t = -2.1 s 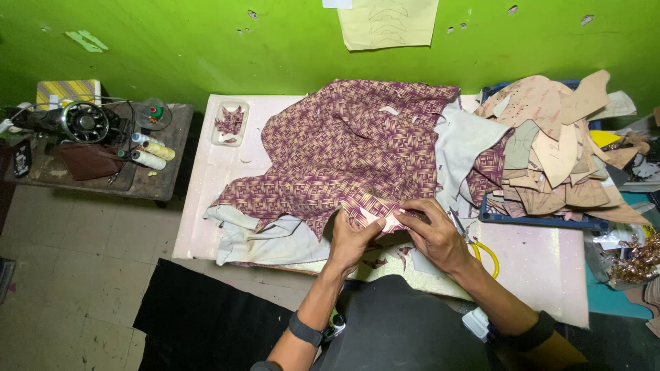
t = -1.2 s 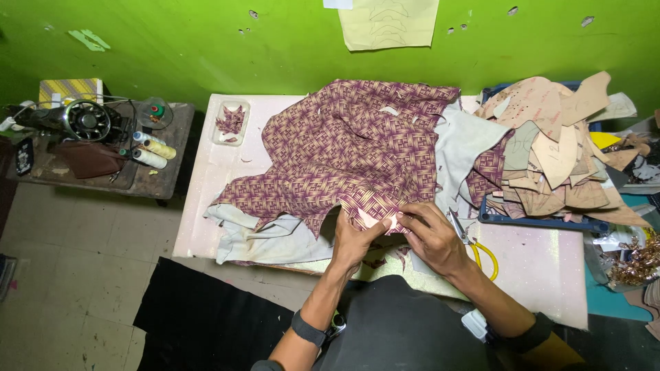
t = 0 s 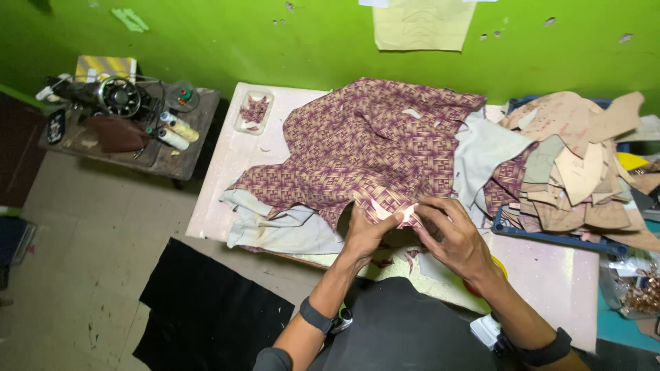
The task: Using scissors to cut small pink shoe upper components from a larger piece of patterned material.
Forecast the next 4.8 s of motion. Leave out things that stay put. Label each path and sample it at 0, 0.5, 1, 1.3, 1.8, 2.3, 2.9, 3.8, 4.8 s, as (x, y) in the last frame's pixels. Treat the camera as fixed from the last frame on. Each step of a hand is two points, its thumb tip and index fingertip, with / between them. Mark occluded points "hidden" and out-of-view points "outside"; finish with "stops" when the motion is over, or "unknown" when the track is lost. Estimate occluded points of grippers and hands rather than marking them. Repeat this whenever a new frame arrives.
scissors with red and yellow handles: (489, 260) (482, 246) (478, 248) (485, 247) (462, 256) (423, 259) (426, 253) (422, 257) (418, 255)
large purple patterned fabric: (369, 153) (384, 148) (383, 148) (382, 147) (379, 151) stops
small pink wing-shaped pattern piece: (392, 217) (395, 214) (397, 221) (393, 218) (385, 202) (384, 204) (383, 216) (386, 219) (393, 218)
left hand: (399, 216)/(387, 197) (404, 214)/(394, 195) (406, 221)/(394, 206) (401, 217)/(388, 200) (394, 201)/(384, 184) (394, 200)/(385, 185) (392, 213)/(384, 198) (395, 215)/(388, 200) (403, 216)/(393, 203)
right hand: (419, 229)/(419, 206) (474, 262)/(481, 258) (489, 271)/(494, 263) (484, 273)/(503, 258) (480, 269)/(443, 276) (456, 264)/(409, 285) (453, 261)/(410, 274) (440, 270)/(408, 279) (429, 269)/(405, 277)

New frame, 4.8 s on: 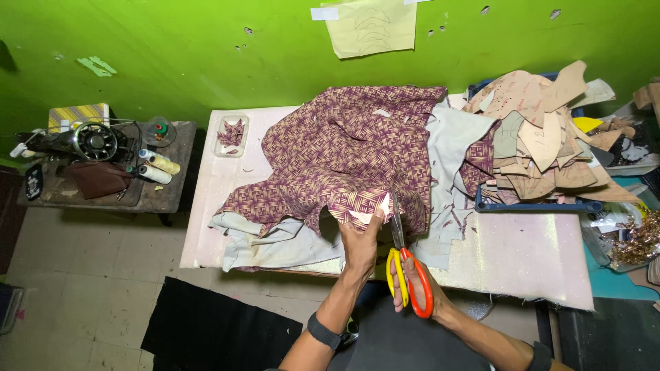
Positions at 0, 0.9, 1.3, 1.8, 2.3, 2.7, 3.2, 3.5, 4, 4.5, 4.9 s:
scissors with red and yellow handles: (400, 247) (401, 247) (402, 248) (402, 247) (402, 246) (403, 246) (405, 245) (413, 245) (420, 247) (427, 257) (424, 257)
small pink wing-shaped pattern piece: (372, 216) (373, 219) (371, 218) (371, 219) (371, 219) (369, 219) (367, 219) (366, 220) (368, 226) (363, 239) (359, 242)
left hand: (380, 212)/(370, 202) (380, 215)/(372, 206) (379, 215)/(376, 211) (378, 217)/(371, 207) (379, 217)/(375, 211) (377, 217)/(370, 207) (373, 217)/(367, 207) (372, 220)/(363, 204) (372, 227)/(361, 204) (367, 242)/(364, 205) (361, 247)/(367, 212)
right hand: (413, 259)/(394, 272) (418, 255)/(397, 274) (421, 257)/(396, 273) (423, 257)/(397, 272) (424, 258)/(398, 274) (425, 256)/(403, 274) (424, 253)/(408, 275) (440, 254)/(415, 273) (449, 253)/(425, 275) (460, 269)/(451, 281) (454, 272)/(454, 276)

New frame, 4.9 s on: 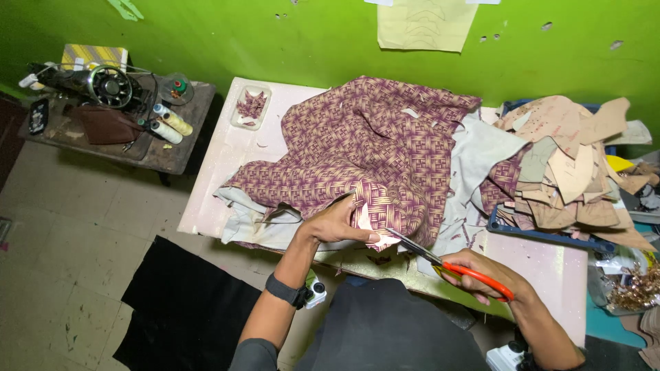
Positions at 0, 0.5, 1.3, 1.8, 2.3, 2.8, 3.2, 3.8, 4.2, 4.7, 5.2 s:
scissors with red and yellow handles: (435, 261) (428, 265) (419, 256) (418, 254) (419, 248) (419, 251) (419, 249) (429, 251) (435, 244) (436, 238) (429, 239)
large purple patterned fabric: (367, 149) (362, 154) (355, 151) (355, 153) (359, 151) (360, 151) (358, 154) (356, 155) (352, 158) (344, 156) (343, 157)
small pink wing-shaped pattern piece: (372, 234) (369, 238) (373, 234) (381, 234) (391, 226) (398, 227) (400, 229) (390, 242) (387, 243) (374, 242) (369, 245)
left hand: (375, 240)/(385, 205) (371, 248)/(382, 216) (376, 243)/(385, 201) (383, 241)/(387, 201) (395, 234)/(390, 191) (402, 236)/(395, 189) (405, 241)/(399, 189) (388, 257)/(398, 209) (380, 255)/(397, 216) (367, 259)/(399, 224) (360, 260)/(391, 231)
right hand: (468, 282)/(461, 284) (460, 288)/(457, 283) (432, 275)/(435, 275) (432, 275)/(433, 274) (443, 275)/(431, 271) (440, 277)/(428, 274) (440, 275)/(422, 273) (463, 276)/(439, 278) (474, 268)/(457, 266) (477, 268)/(461, 252) (470, 269)/(447, 250)

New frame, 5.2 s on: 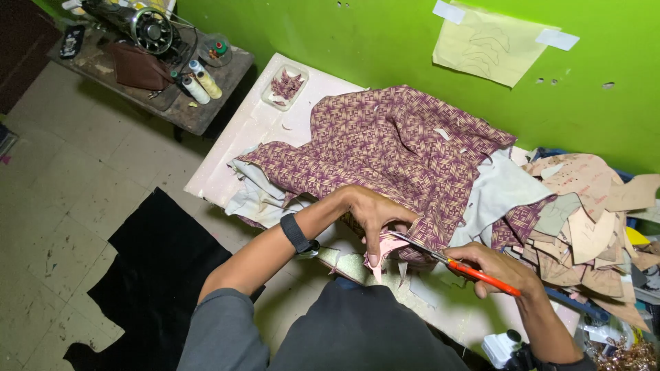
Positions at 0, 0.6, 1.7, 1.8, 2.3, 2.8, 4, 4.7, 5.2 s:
scissors with red and yellow handles: (443, 259) (438, 257) (433, 261) (434, 257) (546, 190) (527, 198) (419, 113) (452, 94) (446, 95)
large purple patterned fabric: (388, 158) (386, 153) (388, 150) (388, 151) (388, 124) stops
small pink wing-shaped pattern piece: (383, 250) (382, 249) (391, 250) (394, 247) (424, 157) (445, 195) (349, 98) (354, 91) (352, 94)
left hand: (372, 263)/(407, 241) (371, 260)/(414, 243) (379, 266)/(409, 248) (383, 262)/(415, 239) (432, 169)/(430, 145) (447, 201)/(434, 157) (328, 90)/(346, 92) (334, 77)/(353, 72) (336, 78)/(352, 71)
right hand: (483, 299)/(457, 273) (481, 296)/(456, 269) (477, 304)/(447, 273) (457, 296)/(436, 273) (518, 210)/(516, 219) (462, 208)/(484, 207) (373, 105)/(397, 107) (384, 100)/(408, 98) (377, 101)/(403, 98)

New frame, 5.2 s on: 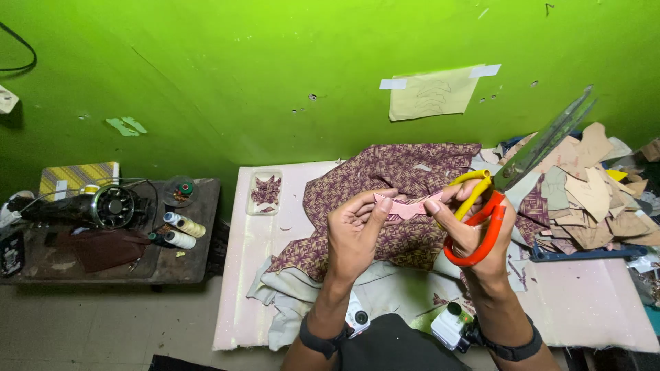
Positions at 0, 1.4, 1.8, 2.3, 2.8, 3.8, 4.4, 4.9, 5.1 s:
scissors with red and yellow handles: (498, 184) (489, 202) (472, 208) (439, 263) (432, 267) stops
small pink wing-shaped pattern piece: (406, 208) (401, 202) (400, 201) (384, 200) (391, 204) (400, 207) (403, 214) stops
left hand: (387, 202)/(393, 188) (410, 221)/(402, 205) (406, 219)/(393, 200) (390, 218)/(378, 201) (395, 222)/(385, 202) (402, 229)/(388, 202) (407, 234)/(395, 207) (400, 225)/(393, 212) (397, 221)/(395, 220)
right hand: (432, 206)/(457, 197) (430, 223)/(450, 216) (421, 231)/(440, 225) (433, 289)/(436, 277) (432, 296)/(429, 279) (426, 286)/(434, 282) (434, 299)/(438, 287) stops

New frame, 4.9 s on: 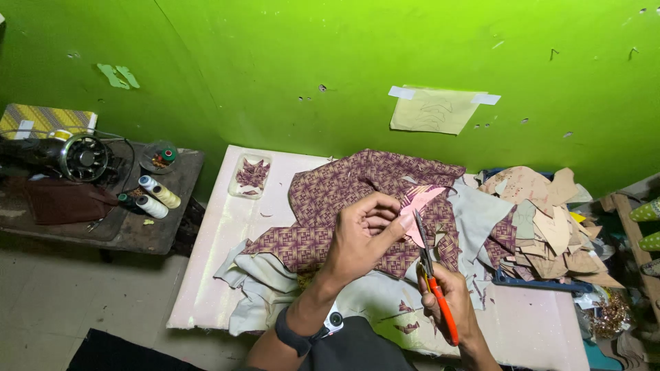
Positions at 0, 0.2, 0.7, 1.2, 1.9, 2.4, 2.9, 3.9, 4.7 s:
small pink wing-shaped pattern piece: (411, 213) (413, 217) (417, 221) (422, 225) (425, 231) stops
left hand: (411, 224)/(404, 210) (408, 219)/(404, 218) (412, 225)/(410, 222) (415, 224)/(412, 217) (418, 227)/(420, 222) (415, 221)/(412, 215) (417, 224)/(419, 215) (417, 222)/(417, 208) (412, 218)/(413, 213)
right hand: (423, 295)/(425, 292) (426, 299)/(426, 290) (430, 296)/(430, 289) (434, 302)/(424, 284) (438, 302)/(425, 286) (430, 301)/(426, 287) (434, 297)/(420, 280) (434, 293)/(414, 276) (439, 293)/(403, 255)

